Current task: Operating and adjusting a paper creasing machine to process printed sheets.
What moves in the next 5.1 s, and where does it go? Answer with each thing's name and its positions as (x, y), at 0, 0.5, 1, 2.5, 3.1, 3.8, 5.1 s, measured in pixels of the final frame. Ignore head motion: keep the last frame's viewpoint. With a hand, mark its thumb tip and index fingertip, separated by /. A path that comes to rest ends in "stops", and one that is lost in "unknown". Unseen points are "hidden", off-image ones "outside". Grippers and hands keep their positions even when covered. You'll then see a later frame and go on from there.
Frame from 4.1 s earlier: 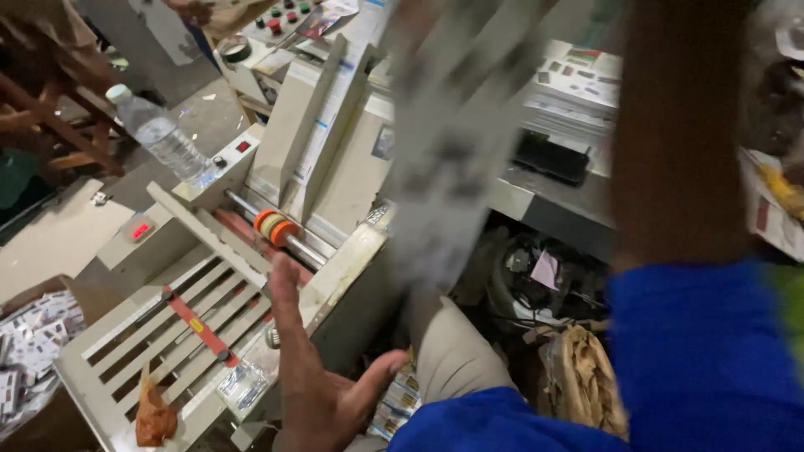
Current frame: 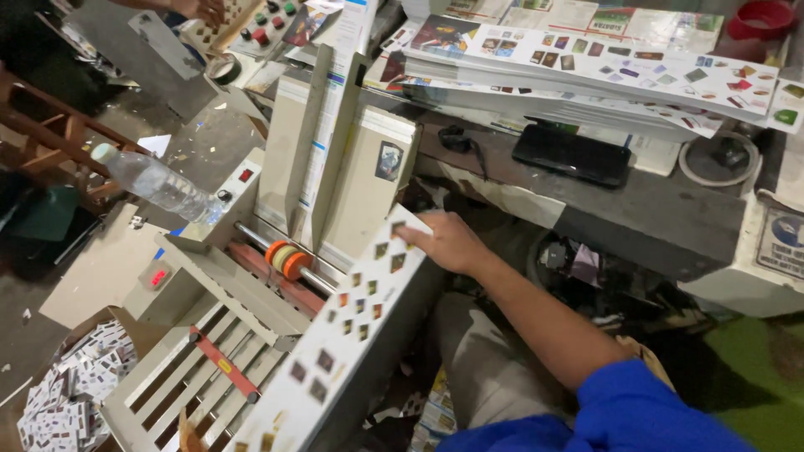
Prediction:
right hand: (400, 238)/(405, 245) (403, 249)/(413, 252) (401, 239)/(407, 249) (437, 250)/(429, 225) (439, 245)/(436, 225) (429, 257)/(423, 223) (418, 254)/(404, 221)

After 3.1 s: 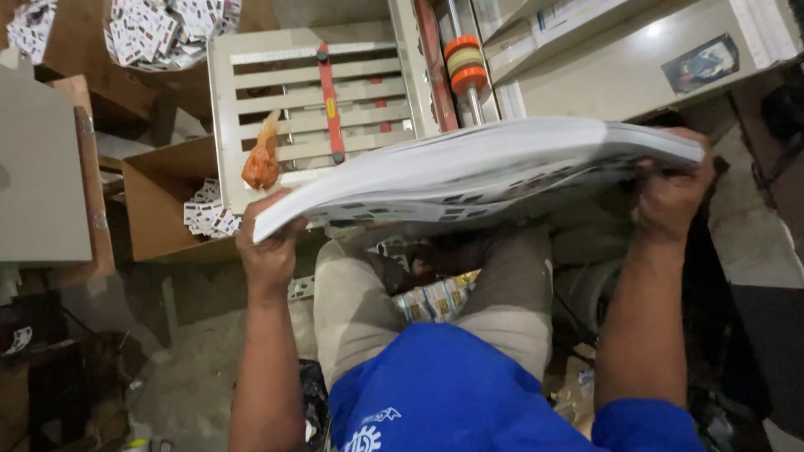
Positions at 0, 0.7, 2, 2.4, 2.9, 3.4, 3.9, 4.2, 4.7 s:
stack of long printed paper sheets: (475, 166) (466, 172) (446, 151) (441, 151) (424, 145) (437, 184) (423, 155) (458, 174) (460, 171)
left hand: (310, 218)/(288, 196) (315, 222)/(281, 184) (304, 201)/(282, 158) (304, 204)/(272, 167) unknown
right hand: (636, 159)/(661, 137) (609, 160)/(638, 123) (601, 148)/(628, 101) (601, 138)/(619, 96) (586, 125)/(610, 79) (605, 157)/(614, 120) (594, 139)/(612, 106) (607, 163)/(625, 122) (630, 168)/(635, 119)

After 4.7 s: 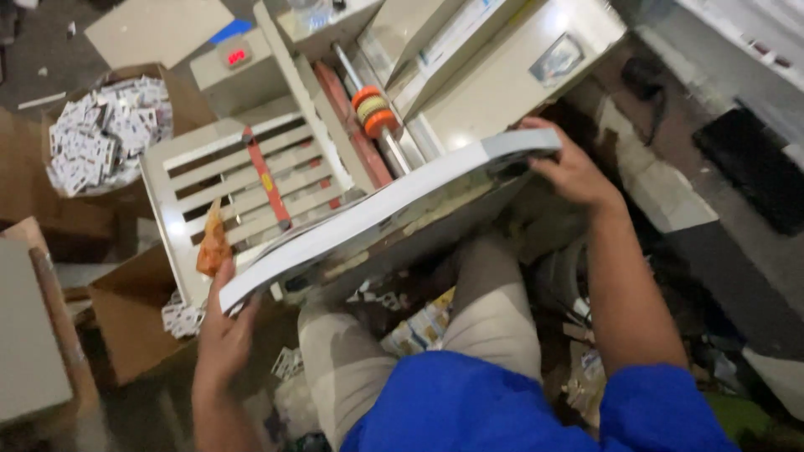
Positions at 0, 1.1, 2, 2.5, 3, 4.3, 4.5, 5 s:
stack of long printed paper sheets: (389, 207) (386, 210) (353, 225) (369, 198) (366, 210) (403, 208) (404, 201) (401, 200)
left hand: (256, 297)/(233, 265) (242, 281)/(240, 259) (250, 276)/(229, 261) unknown
right hand: (535, 165)/(524, 123) (544, 134)/(535, 112) (450, 177)/(475, 132) (509, 119)/(508, 123) (509, 132)/(512, 119) (550, 171)/(562, 125) (545, 152)/(558, 132) (544, 136)/(545, 116)

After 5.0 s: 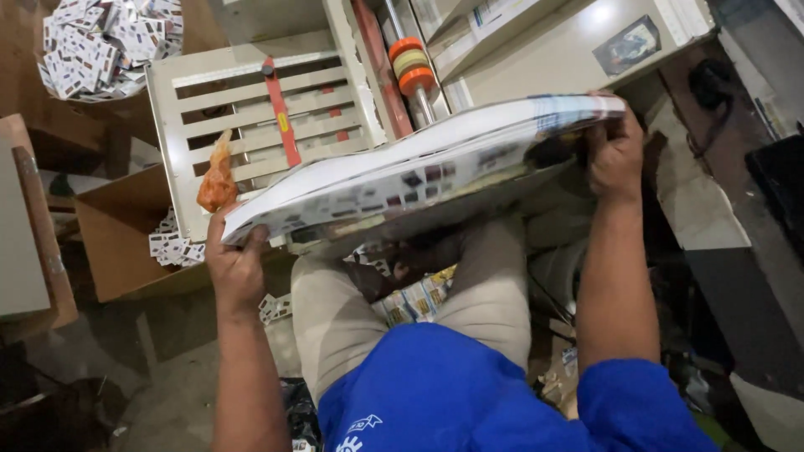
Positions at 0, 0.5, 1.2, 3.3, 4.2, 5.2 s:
stack of long printed paper sheets: (421, 163) (416, 171) (423, 194) (391, 192) (452, 196) (426, 162)
left hand: (268, 227)/(245, 203) (281, 228)/(244, 192) (279, 235)/(251, 218) (228, 244)/(233, 243) (253, 292)/(237, 257) (273, 237)/(234, 182)
right hand: (590, 118)/(595, 96) (549, 152)/(583, 108) (551, 165)/(575, 132) (564, 146)/(576, 117) (656, 159)/(666, 116) (581, 160)/(586, 101)

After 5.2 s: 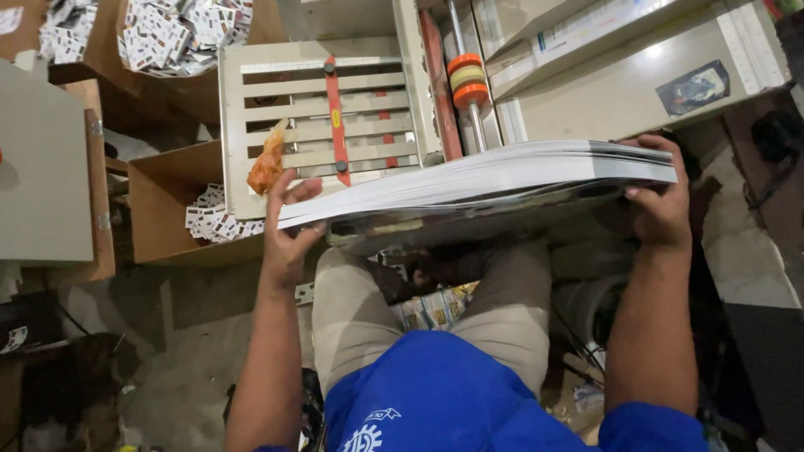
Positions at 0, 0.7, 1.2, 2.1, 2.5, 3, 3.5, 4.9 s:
stack of long printed paper sheets: (477, 180) (477, 175) (473, 179) (466, 209) (462, 211) (451, 216) (460, 204) (465, 214)
left hand: (320, 230)/(293, 174) (322, 221)/(288, 185) (308, 228)/(303, 215) (309, 243)/(313, 242) (292, 243)/(315, 247) (287, 246)/(314, 246) (280, 246)/(310, 235) (322, 260)/(337, 257)
right hand: (632, 199)/(645, 142) (634, 178)/(666, 140) (642, 174)/(653, 154) (631, 197)/(596, 204) (607, 202)/(601, 208) (603, 196)/(580, 201) (583, 201)/(580, 211) (600, 208)/(585, 203)

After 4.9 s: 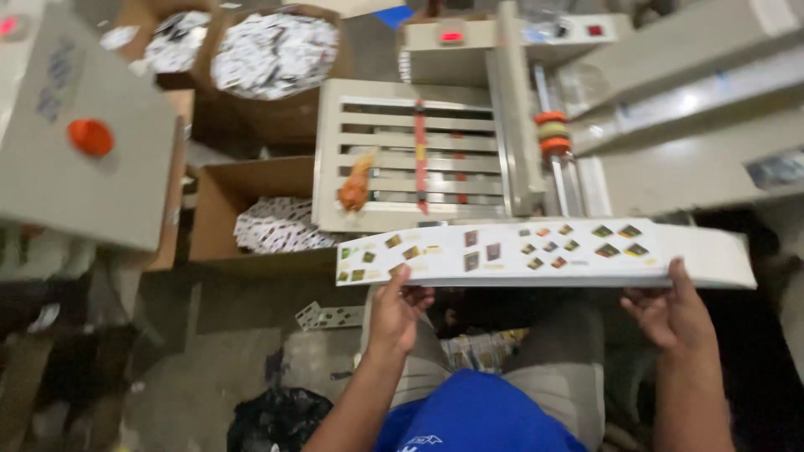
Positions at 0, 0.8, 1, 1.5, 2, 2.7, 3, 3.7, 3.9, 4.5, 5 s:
stack of long printed paper sheets: (540, 251) (556, 239) (581, 229) (664, 236) (558, 216) (549, 209) (549, 211) (544, 211) (548, 217) (553, 222) (533, 227)
left hand: (403, 273)/(413, 272) (456, 281)/(437, 299) (476, 229)/(465, 210) (504, 229)/(491, 209) (496, 223)/(486, 196) (479, 215)/(460, 191) (469, 212)/(455, 184) (465, 212)/(447, 188) (460, 217)/(444, 198) (453, 212)/(441, 198) (446, 214)/(435, 216)
right hand: (671, 265)/(651, 259) (696, 254)/(706, 251) (687, 254)/(708, 251) (683, 254)/(719, 248) (690, 293)/(721, 276) (631, 218)/(646, 192) (646, 222)/(657, 193) (657, 224)/(670, 205) (659, 244)/(666, 218) (661, 239)/(670, 217) (671, 200)/(672, 177)

